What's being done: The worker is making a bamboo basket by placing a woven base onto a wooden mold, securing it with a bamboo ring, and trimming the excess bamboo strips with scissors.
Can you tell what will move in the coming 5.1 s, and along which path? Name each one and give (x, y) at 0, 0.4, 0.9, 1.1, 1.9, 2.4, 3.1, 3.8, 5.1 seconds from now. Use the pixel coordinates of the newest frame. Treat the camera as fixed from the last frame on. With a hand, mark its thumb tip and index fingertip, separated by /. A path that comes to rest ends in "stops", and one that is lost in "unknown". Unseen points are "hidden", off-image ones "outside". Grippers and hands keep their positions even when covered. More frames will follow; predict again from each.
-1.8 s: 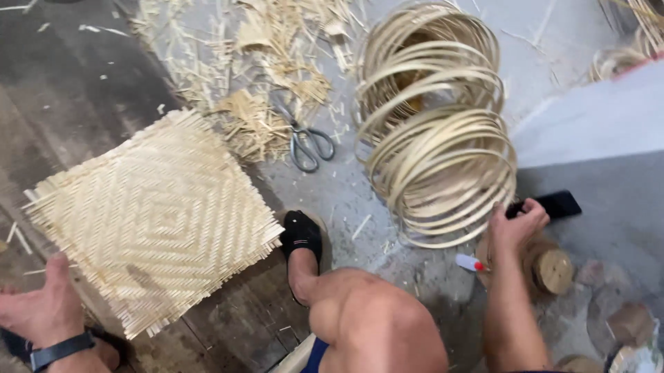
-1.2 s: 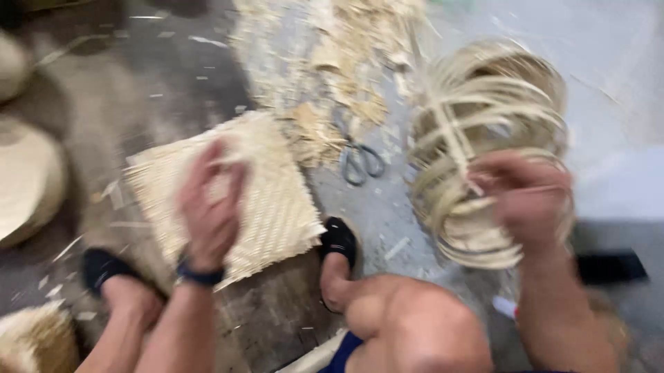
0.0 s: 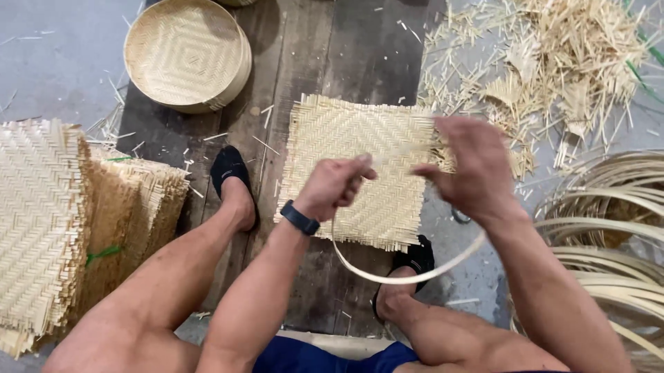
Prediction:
bamboo ring: (411, 216) (418, 226) (420, 200) (415, 183) (454, 221) (438, 216) (437, 230) (411, 176) (381, 159)
left hand: (359, 156)/(365, 176) (364, 152)/(362, 177) (355, 147)/(355, 170) (342, 140)/(343, 161) (399, 144)/(387, 171) (370, 152)/(366, 175) (390, 146)/(373, 169) (342, 112)/(347, 136) (311, 133)/(310, 130)
right hand: (420, 168)/(450, 122) (401, 149)/(436, 163) (458, 126)/(466, 150) (494, 122)/(478, 147) (429, 145)/(470, 164) (452, 139)/(474, 163) (455, 154)/(451, 146) (512, 155)/(478, 162) (454, 167)/(456, 160)

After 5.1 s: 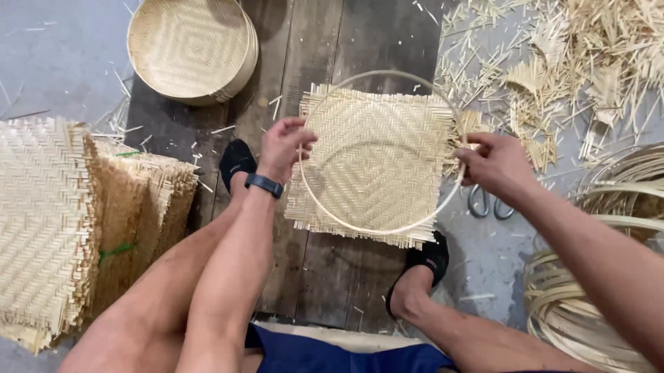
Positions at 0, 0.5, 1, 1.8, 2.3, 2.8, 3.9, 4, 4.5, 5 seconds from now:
woven bamboo mat (basket base): (371, 166) (371, 166) (371, 166) (371, 166) (371, 181) (364, 179) (366, 183) (366, 183) (360, 173) (360, 173)
bamboo ring: (382, 152) (370, 161) (369, 169) (370, 180) (372, 194) (367, 187) (367, 185) (366, 185) (360, 175) (360, 175)
left hand: (308, 128)/(307, 125) (309, 154)/(307, 139) (310, 160)/(307, 156) (319, 152)/(311, 139) (366, 110)/(368, 108) (368, 130)/(369, 129) (362, 109)/(349, 116) (342, 115)/(330, 122) (302, 123)/(298, 122) (293, 145)/(293, 153)
right hand: (459, 158)/(460, 150) (428, 176)/(435, 171) (428, 176)/(434, 174) (406, 192)/(424, 171) (332, 242)/(332, 209) (372, 168)/(372, 150) (418, 142)/(412, 159) (422, 144)/(412, 159) (438, 144)/(436, 148) (449, 174)/(451, 177)

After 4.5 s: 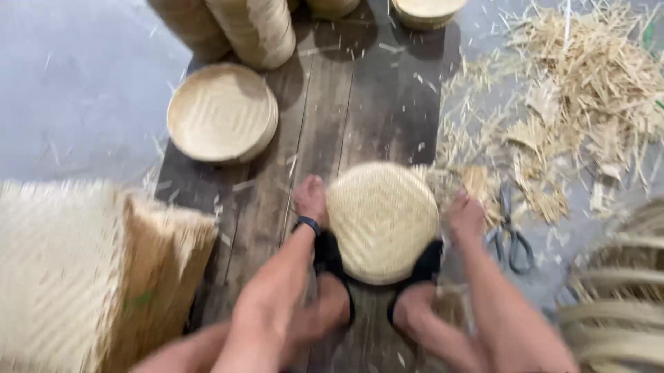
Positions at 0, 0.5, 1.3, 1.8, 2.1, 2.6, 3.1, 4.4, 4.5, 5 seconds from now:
woven bamboo mat (basket base): (381, 221) (381, 221) (390, 254) (391, 252) (383, 248) (385, 252) (385, 259) (371, 254) stops
bamboo ring: (381, 224) (381, 224) (391, 255) (392, 255) (384, 248) (386, 252) (387, 259) (374, 256) stops
round wooden mold: hidden hidden (392, 255) (394, 255) (387, 248) (388, 252) (390, 259) (377, 258) stops
metal scissors: (507, 232) (507, 232) (507, 232) (508, 258) (493, 304) (471, 274) (467, 262) (464, 264) (449, 256) (445, 241)
left hand: (321, 178)/(317, 175) (313, 197)/(313, 203) (319, 211)/(335, 212) (424, 248)/(386, 218) (424, 260)/(410, 223) (419, 269)/(415, 228) (416, 282)/(423, 240) (410, 283)/(388, 242) (410, 285)/(389, 243) (397, 298)/(392, 249)
right hand: (460, 193)/(459, 196) (475, 232)/(476, 232) (469, 250)/(457, 241) (490, 286)/(506, 284) (474, 306)/(485, 304) (465, 279)/(482, 280) (462, 263)/(482, 260) (456, 267)/(472, 259) (446, 261)/(468, 255) (446, 253)/(462, 245)

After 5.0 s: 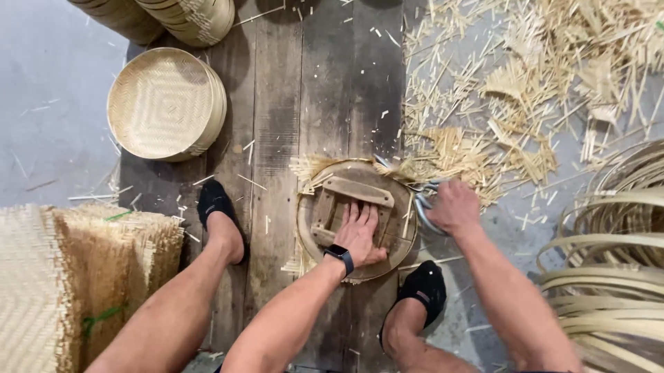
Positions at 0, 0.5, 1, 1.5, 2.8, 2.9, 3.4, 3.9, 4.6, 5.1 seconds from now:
metal scissors: (417, 191) (424, 204) (428, 199) (426, 207) (428, 195) (417, 196) (420, 192) (425, 199) (433, 196) (500, 206)
left hand: (381, 256)/(371, 207) (363, 263)/(366, 213) (384, 230)/(352, 187) (387, 243)/(366, 191) (396, 228)/(359, 197) (396, 231)/(360, 199) (389, 252)/(368, 207) (371, 271)/(370, 218) (343, 281)/(371, 236) (345, 276)/(369, 235)
right hand: (429, 205)/(446, 195) (438, 212)/(452, 202) (438, 204)/(454, 200) (432, 217)/(454, 208) (430, 210)/(449, 199) (425, 205)/(441, 193) (435, 205)/(445, 195) (442, 213)/(451, 201) (441, 208)/(455, 207) (492, 205)/(504, 206)

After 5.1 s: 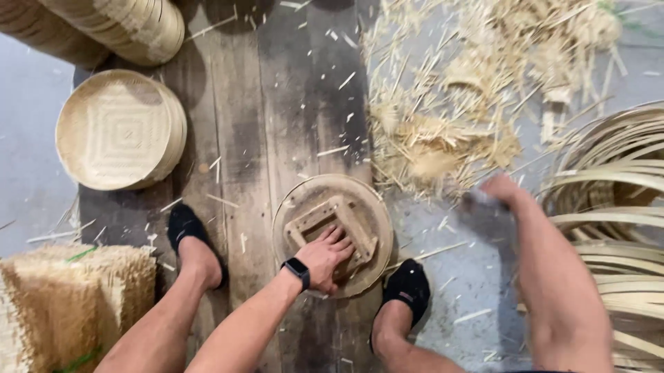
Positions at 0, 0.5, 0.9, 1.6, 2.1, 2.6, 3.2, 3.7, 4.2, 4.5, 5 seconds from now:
woven bamboo mat (basket base): (333, 236) (338, 238) (343, 244) (344, 233) (348, 215) (330, 201) (271, 164) (334, 197) (339, 195) (258, 140) (135, 134)
bamboo ring: (333, 236) (338, 238) (343, 244) (344, 233) (348, 215) (334, 201) (271, 164) (334, 197) (339, 195) (258, 140) (135, 134)
round wooden mold: (333, 236) (340, 240) (346, 243) (342, 236) (347, 219) (340, 205) (399, 242) (372, 252) (319, 223) stops
metal scissors: (477, 199) (444, 210) (452, 214) stops
left hand: (332, 289)/(352, 244) (344, 184)/(342, 174) (368, 184)/(360, 183) (296, 203)/(293, 201) (319, 264)/(311, 262) (304, 239)/(292, 229) (187, 171)/(208, 195) (266, 157)/(275, 171) (363, 270)/(370, 239) (256, 213)/(263, 201) (169, 185)/(171, 167)
right hand: (472, 197)/(484, 196) (442, 227)/(458, 220) (398, 233)/(400, 235) (403, 247)/(404, 245) (403, 233)/(404, 236) (332, 231)/(341, 202) (440, 234)/(417, 213) (411, 257)/(397, 259) (411, 260)/(401, 264) (420, 257)/(412, 258) (447, 243)/(438, 247)

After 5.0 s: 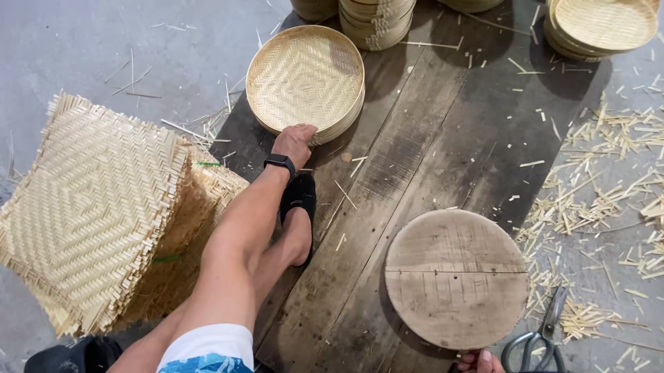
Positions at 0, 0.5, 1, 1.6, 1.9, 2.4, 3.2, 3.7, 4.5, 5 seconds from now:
woven bamboo mat: (88, 207) (88, 207) (70, 208) (64, 223) (91, 220) (92, 209) (449, 272) (453, 274) (459, 269) (440, 237)
left hand: (302, 142)/(314, 128) (272, 143)/(272, 107) (126, 236)/(115, 218) (126, 237)/(126, 236) (165, 241)/(136, 224) (164, 247)/(151, 225) (399, 329)/(414, 311) (389, 243)/(377, 233) (392, 255)/(387, 246) (387, 227)/(377, 213)
right hand: (487, 350)/(472, 345) (490, 345)/(474, 340) (429, 333)/(416, 333) (435, 326)/(423, 325) (442, 324)/(431, 323) (448, 319)/(440, 318) (525, 332)/(497, 318) (499, 326)/(524, 323) (432, 313)/(451, 283) outside

